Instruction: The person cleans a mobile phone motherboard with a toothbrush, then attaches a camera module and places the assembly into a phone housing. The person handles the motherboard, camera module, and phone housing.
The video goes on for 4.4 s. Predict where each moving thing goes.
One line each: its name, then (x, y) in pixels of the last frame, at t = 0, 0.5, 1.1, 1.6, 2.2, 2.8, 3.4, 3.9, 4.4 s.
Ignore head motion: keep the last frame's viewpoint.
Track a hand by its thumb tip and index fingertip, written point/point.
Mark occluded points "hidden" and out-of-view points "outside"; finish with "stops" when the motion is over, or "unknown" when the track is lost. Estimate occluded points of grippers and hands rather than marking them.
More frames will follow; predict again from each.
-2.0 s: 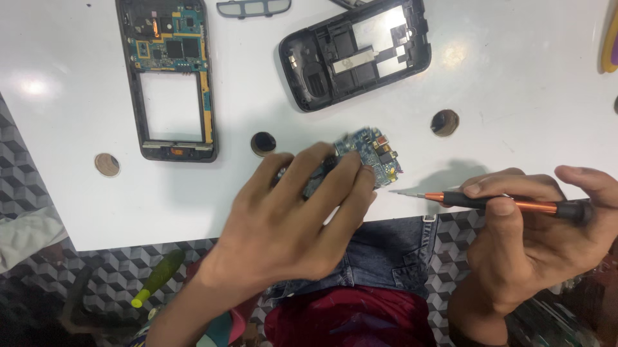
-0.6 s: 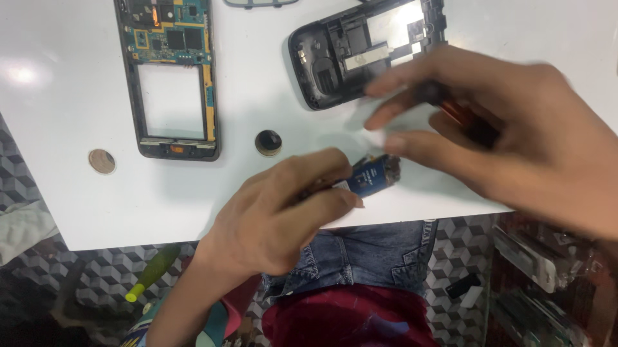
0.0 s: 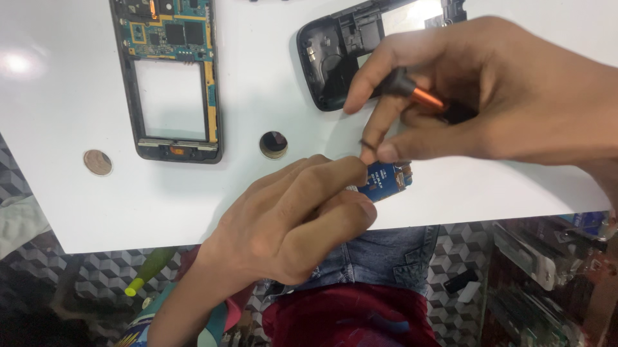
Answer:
blue phone motherboard: (367, 184) (371, 181) (363, 183) (359, 176) (353, 168) (355, 172) (350, 172) (340, 173) (351, 185)
orange and black screwdriver: (433, 101) (444, 93) (462, 93) (473, 85) (445, 116) (449, 169) (454, 227) (446, 207) (444, 236)
black speaker module: hidden hidden hidden hidden (295, 179) (308, 195) (307, 196) (283, 185) (293, 171)
small thin grey strip: (368, 146) hidden hidden hidden (384, 115) hidden hidden hidden hidden
left hand: (366, 197)/(357, 198) (362, 204)/(354, 196) (359, 198)/(342, 165) (369, 215)/(377, 217) (378, 218)/(376, 206) (332, 219)/(315, 161) (320, 231)/(300, 165) (302, 214)/(297, 189) (305, 208)/(342, 160)
right hand: (382, 151)/(352, 119) (393, 134)/(362, 100) (404, 139)/(369, 97) (408, 129)/(396, 119) (420, 133)/(383, 110) (523, 42)/outside (411, 239)/(404, 172) (402, 214)/(404, 155) (407, 246)/(418, 196)

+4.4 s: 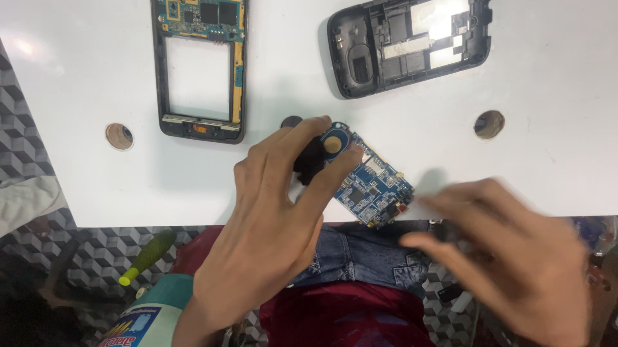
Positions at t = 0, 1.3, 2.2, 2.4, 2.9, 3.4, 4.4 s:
blue phone motherboard: (365, 177) (372, 179) (363, 187) (370, 187) (376, 185) (380, 182) (362, 185)
orange and black screwdriver: (450, 232) (600, 165) (496, 91) (496, 91) (532, 110) (488, 120) (488, 120)
yellow toothbrush: hidden outside hidden hidden (609, 179) (552, 183) (459, 189)
black speaker module: (309, 160) (321, 166) hidden hidden hidden hidden (367, 120)
black phone back housing: (408, 41) (408, 41) (406, 41) (389, 45) stops
left hand: (316, 198)/(359, 152) (322, 212)/(357, 164) (348, 196)/(406, 133) (347, 198)/(401, 137) (353, 160)/(366, 107) (346, 160)/(372, 108) (371, 158)/(359, 108)
right hand: (411, 242)/(425, 195) (549, 166)/(569, 124) (571, 110)/outside (565, 130)/(611, 106) (525, 154)/(550, 140) (596, 182)/outside (465, 199)/(476, 180)

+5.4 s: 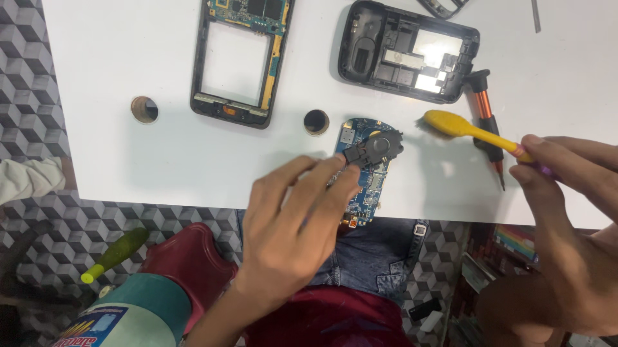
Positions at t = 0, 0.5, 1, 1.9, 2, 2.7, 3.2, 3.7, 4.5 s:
blue phone motherboard: (366, 174) (374, 166) (367, 166) (378, 159) (383, 153) (384, 155) (374, 166) (378, 157) (381, 158)
yellow toothbrush: (519, 151) (509, 157) (446, 177) (400, 211) (392, 222) (403, 226) (379, 239) (402, 233) (409, 240)
black speaker module: (375, 148) (383, 140) (373, 115) (395, 124) stops
left hand: (357, 190)/(351, 168) (369, 169)/(352, 136) (355, 148)/(352, 106) (354, 224)/(351, 210) (358, 220)/(352, 207) (374, 219)/(349, 175) (335, 156)/(360, 162) (343, 152)/(368, 161) (332, 153)/(364, 164)
right hand: (508, 186)/(513, 175) (510, 179)/(517, 155) (461, 209)/(453, 172) (410, 229)/(409, 206) (399, 241)/(398, 221) (410, 244)/(411, 225) (383, 254)/(386, 241) (400, 248)/(404, 232) (411, 260)/(416, 242)

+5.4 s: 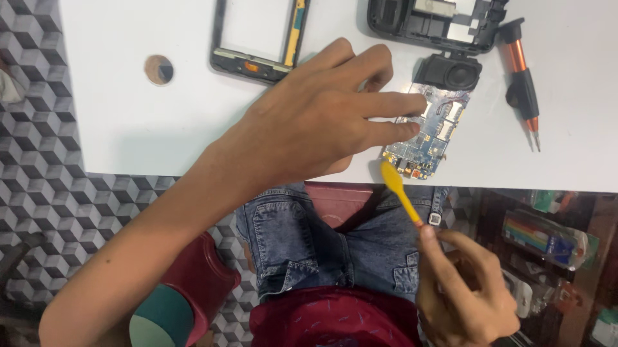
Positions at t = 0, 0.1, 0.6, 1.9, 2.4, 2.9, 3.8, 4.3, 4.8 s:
blue phone motherboard: (432, 123) (432, 125) (438, 125) (439, 128) (448, 121) (434, 117) (425, 118) (432, 114) (423, 113)
yellow toothbrush: (420, 225) (409, 222) (431, 225) (499, 180) (493, 174) (511, 178) (490, 163) (494, 165) (446, 154)
left hand: (377, 124)/(416, 129) (374, 121)/(414, 128) (381, 125)/(410, 134) (369, 106)/(423, 100) (399, 127)/(441, 113) (393, 138)/(426, 134) (398, 132)/(431, 130) (415, 201)/(454, 164) (418, 208)/(432, 170)
right hand: (421, 243)/(421, 226) (415, 235)/(418, 228) (431, 252)/(434, 227) (533, 201)/(513, 182) (540, 204)/(520, 190) (546, 208)/(526, 188) (513, 198)/(510, 175) (505, 193)/(509, 177) (472, 185)/(467, 165)

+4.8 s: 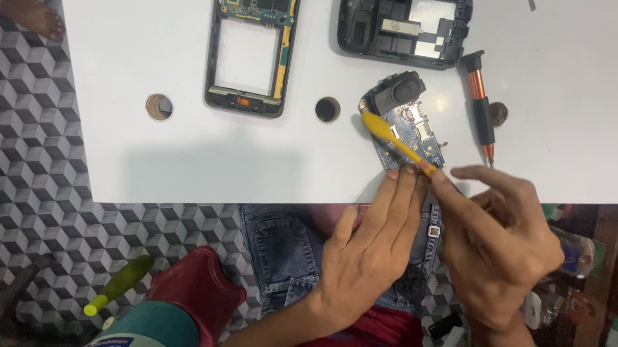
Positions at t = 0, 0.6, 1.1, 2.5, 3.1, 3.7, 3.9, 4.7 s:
blue phone motherboard: (402, 129) (402, 133) (398, 134) (371, 139) (334, 130) (333, 133) (338, 135) (340, 133)
yellow toothbrush: (426, 167) (443, 178) (468, 190) (482, 175) (417, 188) (436, 204) (415, 216) (425, 208)
black speaker module: (396, 93) (396, 93) (396, 93) (388, 128) hidden hidden hidden hidden
left hand: (403, 219)/(414, 183) (404, 209)/(417, 177) (405, 207)/(418, 180) (384, 159)/(408, 106) (352, 148)/(368, 115) (360, 143)/(370, 113) (358, 144)/(368, 112) (359, 142)/(373, 109)
right hand: (452, 195)/(444, 177) (465, 198)/(460, 184) (484, 214)/(486, 195) (494, 192)/(498, 167) (428, 238)/(431, 206) (439, 251)/(435, 217) (432, 257)/(428, 229) (450, 251)/(441, 222)

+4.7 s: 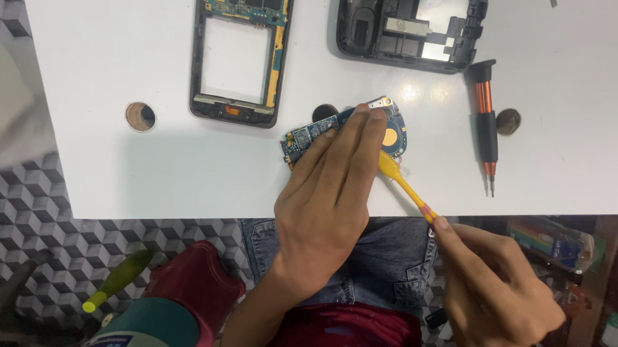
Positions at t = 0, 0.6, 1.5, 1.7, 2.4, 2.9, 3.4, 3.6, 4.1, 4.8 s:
blue phone motherboard: (340, 136) (344, 137) (342, 137) (342, 140) (343, 140) (349, 148) (349, 149) (352, 148) stops
yellow toothbrush: (427, 210) (420, 209) (438, 155) (425, 156) (443, 150) (429, 156) (452, 162) (467, 152) (472, 182) (448, 216)
black speaker module: hidden hidden hidden hidden hidden (366, 153) (373, 157) (377, 159) (380, 153) (377, 159)
left hand: (360, 145)/(375, 111) (364, 148)/(375, 112) (367, 143)/(370, 111) (372, 143)/(372, 111) (379, 152)/(380, 123) (367, 187)/(373, 162) (358, 187)/(370, 165) (363, 183)/(360, 147) (361, 182)/(365, 141) (359, 183)/(364, 138)
right hand: (452, 254)/(443, 225) (434, 245)/(431, 221) (450, 189)/(450, 162) (439, 194)/(440, 172) (473, 197)/(467, 166) (473, 187)/(457, 152) (486, 191)/(464, 169) (502, 192)/(487, 161) (506, 222)/(487, 194) (501, 250)/(475, 224)

